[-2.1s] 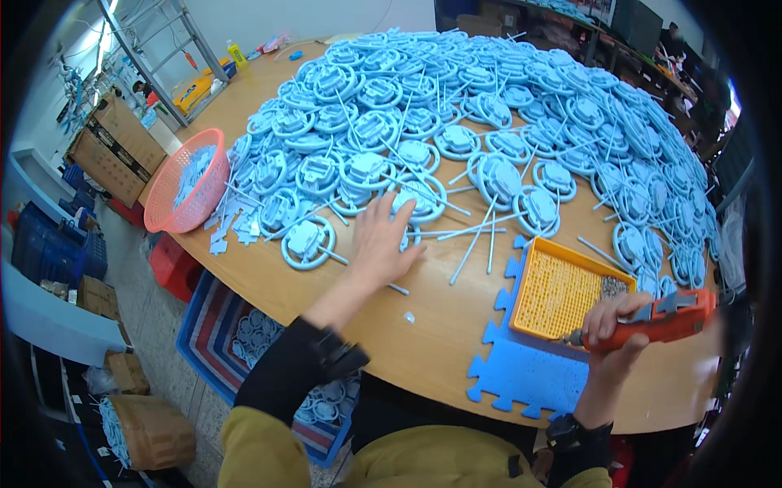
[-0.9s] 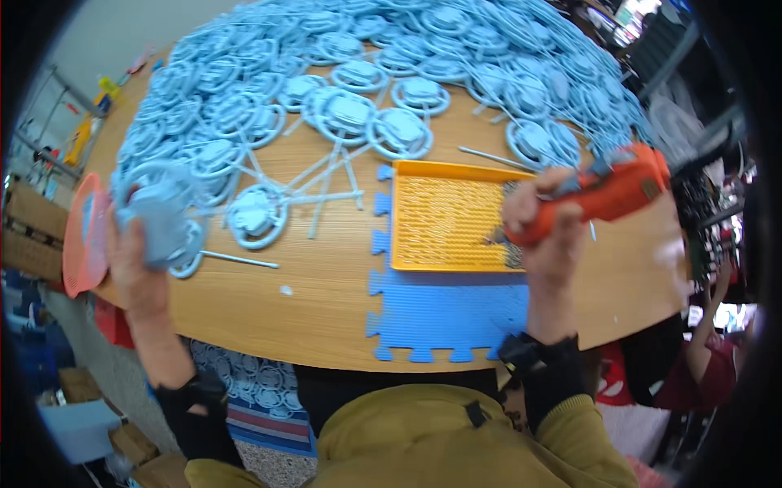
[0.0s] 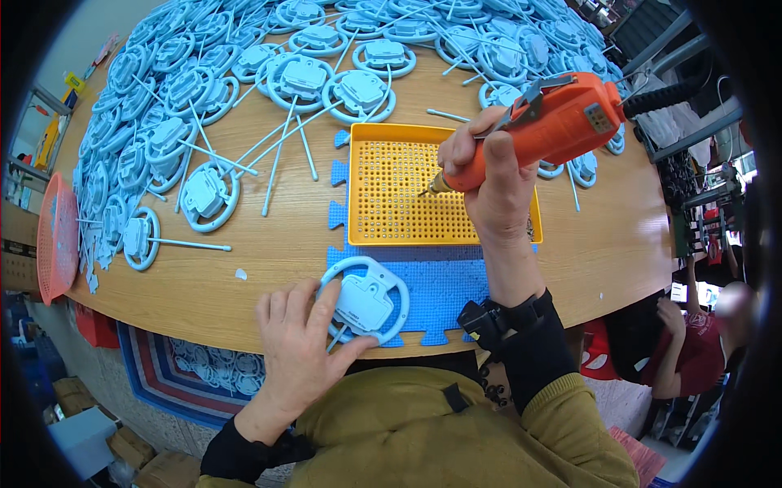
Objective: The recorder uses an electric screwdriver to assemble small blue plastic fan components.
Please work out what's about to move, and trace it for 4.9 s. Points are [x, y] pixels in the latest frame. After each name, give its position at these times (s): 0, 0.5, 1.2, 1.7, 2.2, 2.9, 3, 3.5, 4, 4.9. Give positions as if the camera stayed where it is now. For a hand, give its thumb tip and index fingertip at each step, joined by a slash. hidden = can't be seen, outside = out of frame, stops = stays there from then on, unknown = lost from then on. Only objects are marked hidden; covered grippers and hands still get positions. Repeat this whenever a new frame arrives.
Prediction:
orange electric screwdriver: [538, 131] [582, 196] [517, 252] [521, 175] [485, 198] [559, 136] [543, 126] [531, 123] [580, 254] [523, 300]
blue plastic ring part with rod: [364, 300] [378, 294] [386, 291] [391, 288] hidden hidden hidden hidden hidden hidden
blue plastic ring part with rod: [208, 195] [208, 195] [208, 195] [208, 195] [208, 195] [214, 200] [216, 213] [320, 297] [382, 297] [381, 292]
left hand: [370, 340]/[337, 288] [393, 319]/[365, 270] unknown
right hand: [496, 135]/[479, 127] [598, 233]/[508, 163] [496, 324]/[441, 231] [436, 223]/[434, 206] [429, 270]/[426, 209] [512, 139]/[490, 123] [495, 126]/[480, 114] [482, 127]/[471, 122] [591, 325]/[491, 214] [427, 378]/[417, 276]

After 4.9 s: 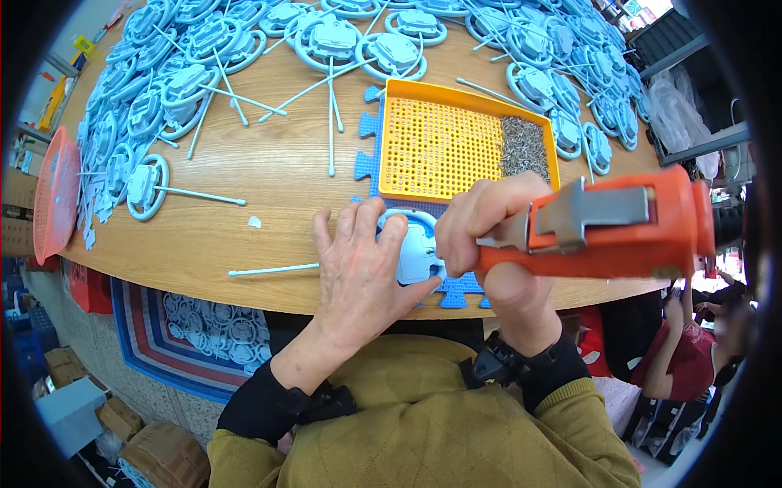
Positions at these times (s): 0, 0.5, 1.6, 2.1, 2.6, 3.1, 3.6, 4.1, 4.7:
orange electric screwdriver: [593, 232] [605, 165] [537, 115] [596, 147] [618, 167] [595, 140] [616, 168] [640, 230] [628, 191]
blue plastic ring part with rod: [409, 250] [221, 331] hidden hidden hidden hidden hidden hidden hidden
blue plastic ring part with rod: [147, 187] [147, 187] [410, 250] [383, 255] stops
pink plastic basket of blue covers: [56, 195] [56, 195] [56, 195] [56, 195] [56, 195] [54, 191] [98, 74] outside outside
left hand: [427, 278]/[401, 229] [196, 246]/[150, 216] [419, 275]/[423, 227] [398, 281]/[359, 235] [123, 223]/[92, 210] [58, 208]/[56, 219] [61, 186]/[50, 189] [282, 67]/[276, 51] [105, 185]/[91, 187]
right hand: [510, 308]/[480, 213] [634, 199]/[565, 140] [552, 96]/[536, 91] [625, 165]/[551, 116] [621, 174]/[589, 115] [604, 159]/[558, 112] [627, 207]/[570, 134] [645, 255]/[609, 192] [635, 201]/[602, 166]

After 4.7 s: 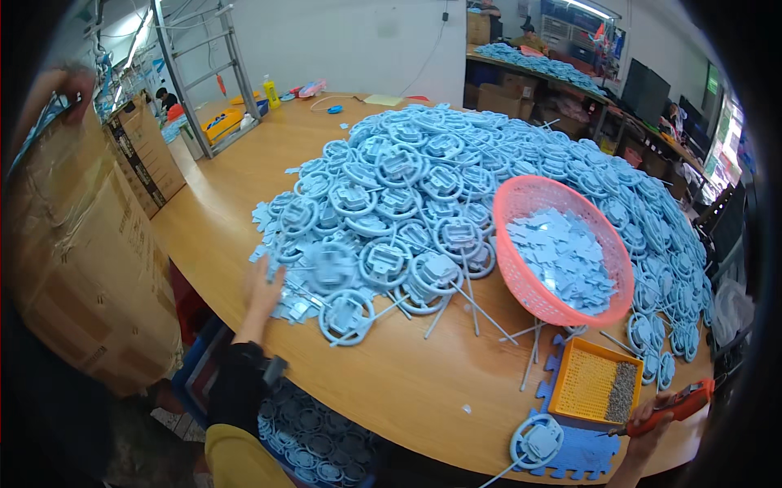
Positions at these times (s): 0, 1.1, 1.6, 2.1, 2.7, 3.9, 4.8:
orange electric screwdriver: [670, 409] hidden hidden hidden [656, 346] [662, 337] [665, 335]
large taped cardboard box: [92, 256] [92, 256] [92, 256] [104, 256] [111, 225] [126, 209] [157, 196]
left hand: [282, 269]/[260, 255] [273, 202]/[274, 200] [160, 408]/[169, 396] [135, 399]/[147, 376] [107, 363]/[119, 350] [101, 330]/[110, 323] [95, 285]/[101, 282]
right hand: [670, 414]/[661, 396] [688, 351]/[665, 359] unknown

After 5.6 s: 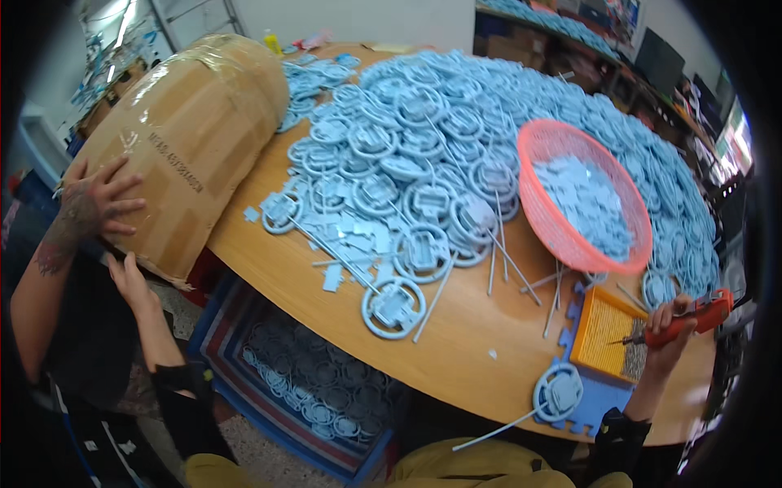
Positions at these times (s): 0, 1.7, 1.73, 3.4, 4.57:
orange electric screwdriver: [687, 318] [705, 367] [704, 363] [683, 347] [678, 336]
pink plastic basket of blue covers: [583, 196] [582, 196] [576, 196] [287, 159] hidden
large taped cardboard box: [181, 152] [232, 102] [232, 102] [232, 102] hidden
left hand: [140, 252]/[126, 237] [573, 211]/[576, 195] [561, 224]/[566, 206] [251, 215]/[264, 221] [537, 340]/[556, 286]
right hand: [693, 325]/[677, 303] [695, 374]/[686, 351] [696, 373]/[687, 350] [680, 360]/[669, 331] [666, 363]/[669, 333]

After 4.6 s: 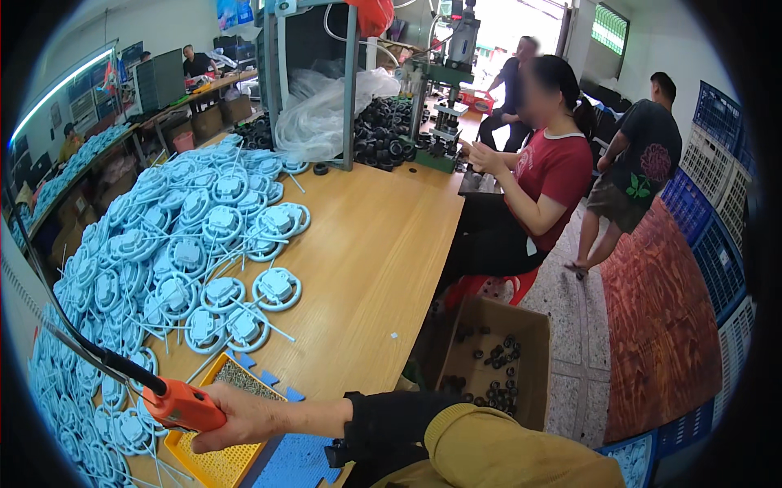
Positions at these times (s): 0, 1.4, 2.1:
orange electric screwdriver: [183, 406] [134, 433] [131, 430]
right hand: [202, 453]/[176, 423] [168, 474]/[134, 446] [164, 471]/[132, 441]

